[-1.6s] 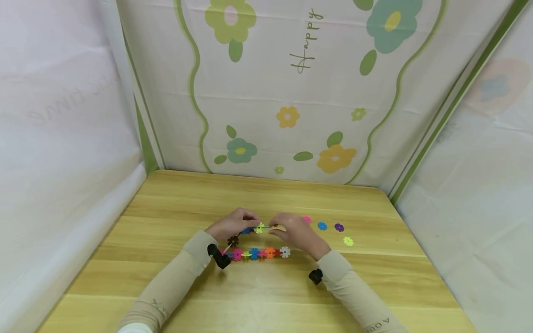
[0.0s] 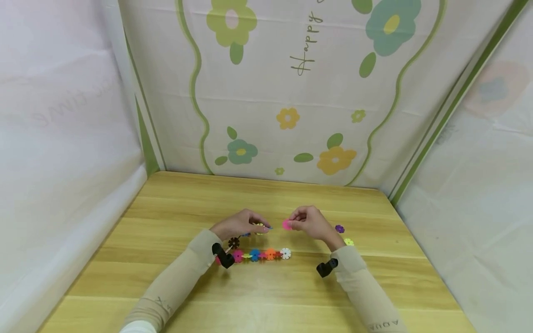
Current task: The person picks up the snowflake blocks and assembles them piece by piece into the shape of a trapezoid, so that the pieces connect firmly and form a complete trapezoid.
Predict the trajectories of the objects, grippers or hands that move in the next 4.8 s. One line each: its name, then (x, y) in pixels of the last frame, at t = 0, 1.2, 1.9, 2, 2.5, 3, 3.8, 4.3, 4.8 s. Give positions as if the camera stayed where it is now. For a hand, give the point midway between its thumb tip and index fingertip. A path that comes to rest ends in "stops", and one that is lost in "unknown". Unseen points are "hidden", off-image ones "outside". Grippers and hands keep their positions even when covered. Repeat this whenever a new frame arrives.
pink snowflake block: (287, 225) (273, 227) (273, 224) (273, 223) (271, 222) (269, 221) (268, 221) stops
blue snowflake block: (322, 227) (322, 227) (322, 227) (322, 228) (322, 227) (308, 228) (278, 226) (274, 226) (274, 230)
right hand: (289, 225) (274, 226) (319, 221) (322, 223) (324, 230) (311, 231) (280, 231) (275, 232) (278, 236)

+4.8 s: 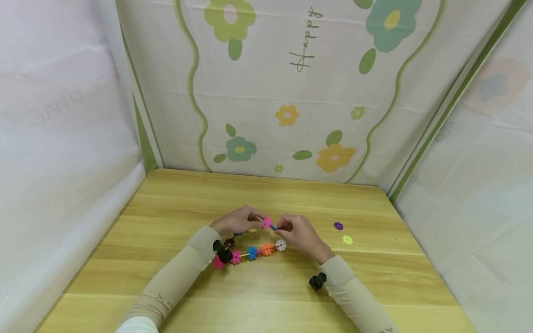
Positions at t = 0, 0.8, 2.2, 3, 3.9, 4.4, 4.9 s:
yellow snowflake block: (347, 240) (346, 238) (292, 231) (279, 231) stops
right hand: (277, 234) (346, 241) (295, 231) (281, 232) (278, 230) (330, 220) (340, 229)

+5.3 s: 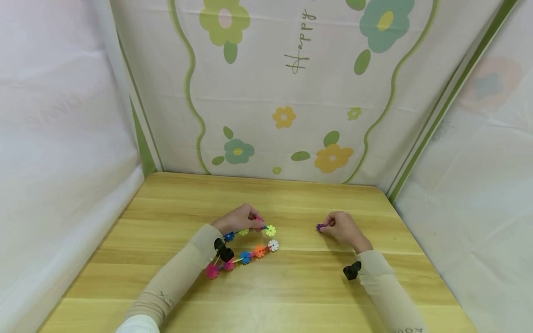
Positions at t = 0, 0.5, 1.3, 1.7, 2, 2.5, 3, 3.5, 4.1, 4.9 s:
multicolored snowflake block chain: (245, 256) (246, 256) (244, 257) (244, 257) (244, 258) (246, 257) (253, 257) (257, 255) stops
pink snowflake block: (258, 221) (257, 223) (257, 225) (256, 227) (254, 225) (252, 225) (250, 225) (248, 227) (247, 230) (247, 232)
yellow snowflake block: (271, 230) (270, 229) (269, 230) (268, 231) (266, 228) (263, 226) (263, 223) (262, 222) (259, 226) (260, 229)
purple snowflake block: (321, 227) (288, 232) (277, 233) (275, 233) (274, 232) (272, 229) (271, 225) (270, 222) (267, 221) (267, 225)
right hand: (324, 231) (291, 237) (276, 239) (274, 239) (278, 242) (276, 245) (281, 235) (279, 225) stops

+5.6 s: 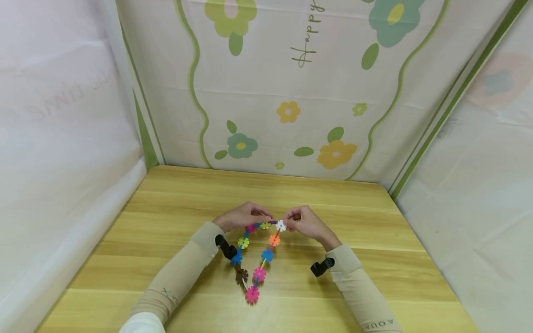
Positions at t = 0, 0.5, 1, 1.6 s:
multicolored snowflake block chain: (264, 254) (271, 255) (272, 256) (276, 233)
pink snowflake block: (252, 228) (262, 227) (264, 229) (280, 204)
blue snowflake block: (258, 226) (268, 226) (270, 227) (287, 207)
yellow snowflake block: (266, 225) (276, 225) (279, 227) (292, 211)
purple snowflake block: (273, 222) (284, 225) (286, 228) (299, 215)
left hand: (270, 219) (240, 239) (240, 254) (252, 214)
right hand: (283, 224) (295, 228) (298, 231) (309, 223)

